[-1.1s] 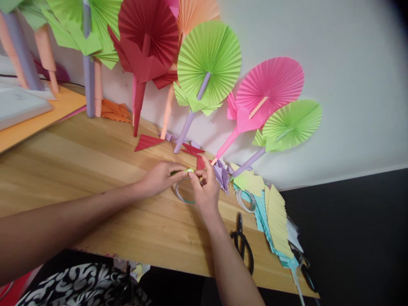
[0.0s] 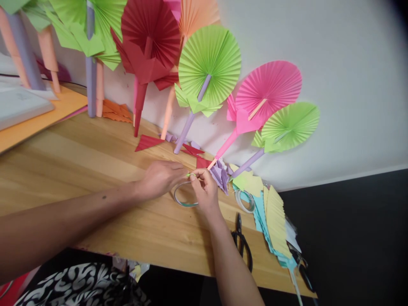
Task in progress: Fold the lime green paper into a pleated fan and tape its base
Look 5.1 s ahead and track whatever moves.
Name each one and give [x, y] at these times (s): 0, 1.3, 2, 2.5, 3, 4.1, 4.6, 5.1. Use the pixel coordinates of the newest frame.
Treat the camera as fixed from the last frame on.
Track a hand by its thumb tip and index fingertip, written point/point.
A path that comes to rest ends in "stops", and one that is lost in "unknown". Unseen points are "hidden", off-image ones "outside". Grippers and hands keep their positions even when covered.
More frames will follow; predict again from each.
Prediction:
lime green pleated paper piece: [189, 175] [188, 170] [190, 174] [180, 180] [177, 185] [189, 173] [189, 172] [186, 170]
thin white tape roll with green core: [186, 195] [185, 190] [194, 191] [194, 188] [193, 185] [191, 189] [185, 188] [189, 187]
left hand: [190, 176]/[179, 182] [188, 171]/[184, 173] [192, 177]/[191, 184] [193, 174]/[193, 184] [192, 178]/[189, 187] [188, 176]/[189, 174] [185, 173]/[184, 174] [184, 172]/[188, 166]
right hand: [192, 176]/[191, 178] [188, 176]/[191, 166] [194, 177]/[194, 165] [197, 176]/[194, 165] [196, 178]/[191, 168] [193, 175]/[191, 169] [190, 175]/[198, 158] [190, 175]/[197, 161]

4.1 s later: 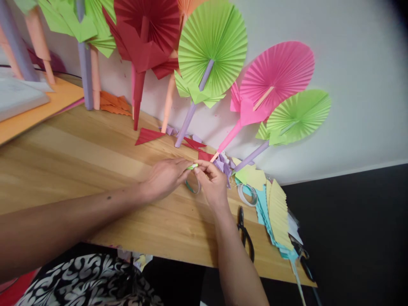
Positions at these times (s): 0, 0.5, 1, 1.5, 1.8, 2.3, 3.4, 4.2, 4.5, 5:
lime green pleated paper piece: [191, 167] [191, 165] [187, 164] [185, 162] [189, 163] [182, 172] [174, 191] [188, 168] stops
thin white tape roll with green core: [193, 183] [187, 182] [191, 181] [186, 195] [191, 198] [197, 195] [206, 196] [203, 193] [202, 195] [199, 195]
left hand: [189, 170]/[191, 168] [187, 167]/[185, 168] [186, 165]/[189, 160] [186, 163]/[182, 164] [188, 163]/[183, 168] [191, 164]/[184, 171] [194, 178]/[189, 190] [190, 170]/[190, 176] [188, 168]/[186, 176] [189, 167]/[182, 177]
right hand: [195, 168]/[193, 162] [192, 169]/[200, 151] [192, 168]/[199, 154] [190, 168]/[191, 175] [189, 169]/[191, 177] [194, 168]/[196, 176] [193, 176]/[189, 177] [192, 170]/[195, 177] stops

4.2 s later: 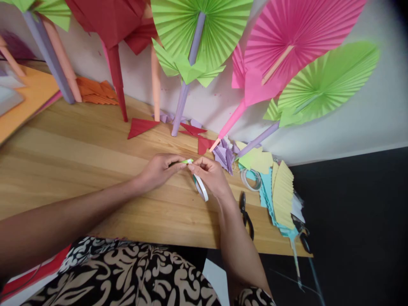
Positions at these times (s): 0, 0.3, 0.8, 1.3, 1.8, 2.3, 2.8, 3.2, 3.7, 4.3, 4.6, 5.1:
lime green pleated paper piece: [184, 162] [186, 160] [185, 160] [171, 175] [171, 182] [170, 175] [170, 178] [181, 165] [179, 159] [178, 156] [174, 155] [174, 152]
thin white tape roll with green core: [200, 187] [199, 189] [196, 189] [197, 186] [210, 190] [191, 192] [192, 187] [190, 186] [189, 188] [185, 192] [184, 191] [179, 191]
left hand: [186, 164]/[188, 168] [185, 162]/[184, 169] [185, 160]/[179, 170] [190, 163]/[186, 174] [188, 169]/[188, 180] [185, 162]/[185, 176] [188, 161]/[185, 177] [189, 170]/[191, 164] [183, 161]/[189, 161] [182, 159]/[187, 153] [181, 159]/[183, 160] [178, 155]/[181, 150]
right hand: [187, 165]/[193, 170] [188, 164]/[193, 173] [187, 163]/[192, 171] [189, 164]/[192, 170] [188, 167]/[189, 161] [192, 166]/[187, 161] [190, 164]/[188, 161] [191, 160]/[190, 157] [191, 159]/[190, 151] [185, 163]/[188, 146] [181, 166]/[190, 144] [183, 174]/[193, 147]

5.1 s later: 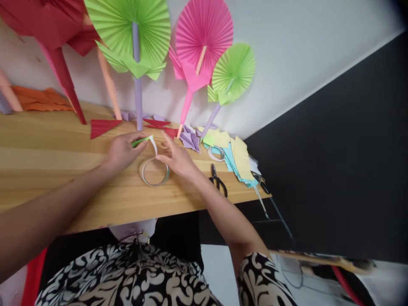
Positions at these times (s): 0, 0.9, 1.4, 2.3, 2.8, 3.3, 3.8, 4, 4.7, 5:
lime green pleated paper piece: [142, 140] [153, 142] [155, 143] [159, 146] [155, 142] [155, 142] [150, 140] stops
black scissors with large loop handles: [216, 181] [199, 169] [188, 162] [186, 162] [185, 165] [178, 155] stops
left hand: [146, 141]/[148, 139] [150, 142]/[156, 141] [150, 142]/[155, 145] [150, 143]/[159, 146] [152, 141]/[156, 141] [152, 141]/[155, 143] [146, 140]/[144, 147] [145, 141]/[143, 147] [148, 138]/[148, 146] [148, 139]/[145, 149]
right hand: [155, 157]/[158, 132] [196, 170]/[196, 154] [181, 168]/[176, 159] [180, 167]/[174, 157] [188, 165]/[180, 156] [155, 145]/[158, 150] [149, 142]/[154, 150] [148, 142]/[153, 150] [150, 140]/[154, 149] [152, 140]/[156, 149]

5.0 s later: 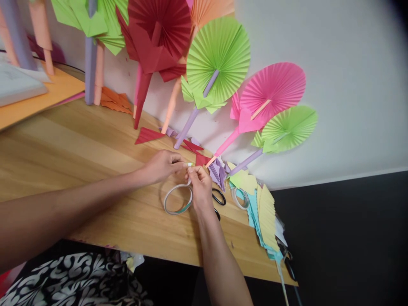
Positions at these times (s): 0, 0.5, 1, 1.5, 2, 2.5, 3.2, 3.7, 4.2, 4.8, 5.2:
lime green pleated paper piece: [188, 165] [189, 166] [190, 167] [190, 168] [188, 169] [189, 170] [189, 170] [191, 174] [192, 186] [186, 177] [180, 182]
thin white tape roll with green core: [178, 199] [181, 198] [183, 200] [183, 200] [193, 202] [186, 205] stops
black scissors with large loop handles: [216, 199] [216, 199] [216, 199] [216, 199] [216, 199] [209, 206] [222, 216] [226, 209] [232, 215] [223, 235] [235, 223]
left hand: [186, 164]/[179, 173] [190, 166]/[182, 173] [191, 167]/[180, 173] [194, 169]/[182, 175] [193, 169]/[181, 175] [193, 171]/[183, 177] [190, 174]/[193, 172] [189, 175]/[190, 175] [190, 186]/[188, 189] [194, 177]/[191, 177] [191, 180]/[199, 177]
right hand: [189, 167]/[188, 175] [190, 168]/[189, 173] [190, 169]/[191, 174] [190, 169]/[193, 164] [189, 171]/[199, 155] [212, 191]/[212, 183] [214, 211]/[218, 192] [215, 210]/[214, 190] [225, 214]/[214, 198] [226, 217]/[205, 214] [234, 213]/[219, 204]

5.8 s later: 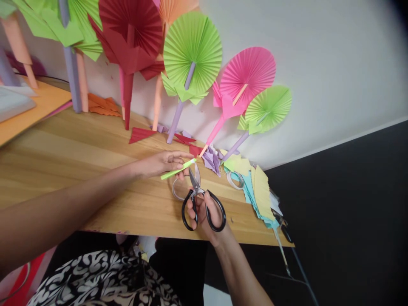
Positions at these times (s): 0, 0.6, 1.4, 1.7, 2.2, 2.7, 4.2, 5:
lime green pleated paper piece: [177, 171] [176, 178] [176, 178] [186, 173] [181, 182] [170, 176] [176, 149] [179, 147]
black scissors with large loop handles: [200, 200] [190, 194] [186, 194] [195, 194] [187, 197] [196, 192] [203, 197] [203, 197]
left hand: [186, 168]/[195, 159] [191, 166]/[186, 173] [189, 165]/[188, 168] [185, 160]/[188, 157] [190, 172]/[188, 171] [185, 163]/[179, 166] [185, 155]/[185, 155] [182, 147]/[181, 146]
right hand: [205, 190]/[188, 190] [188, 184]/[181, 185] [186, 182]/[179, 187] [203, 182]/[188, 181] [192, 184]/[181, 185] [203, 181]/[185, 182] [188, 164]/[187, 162] [190, 163]/[187, 163]

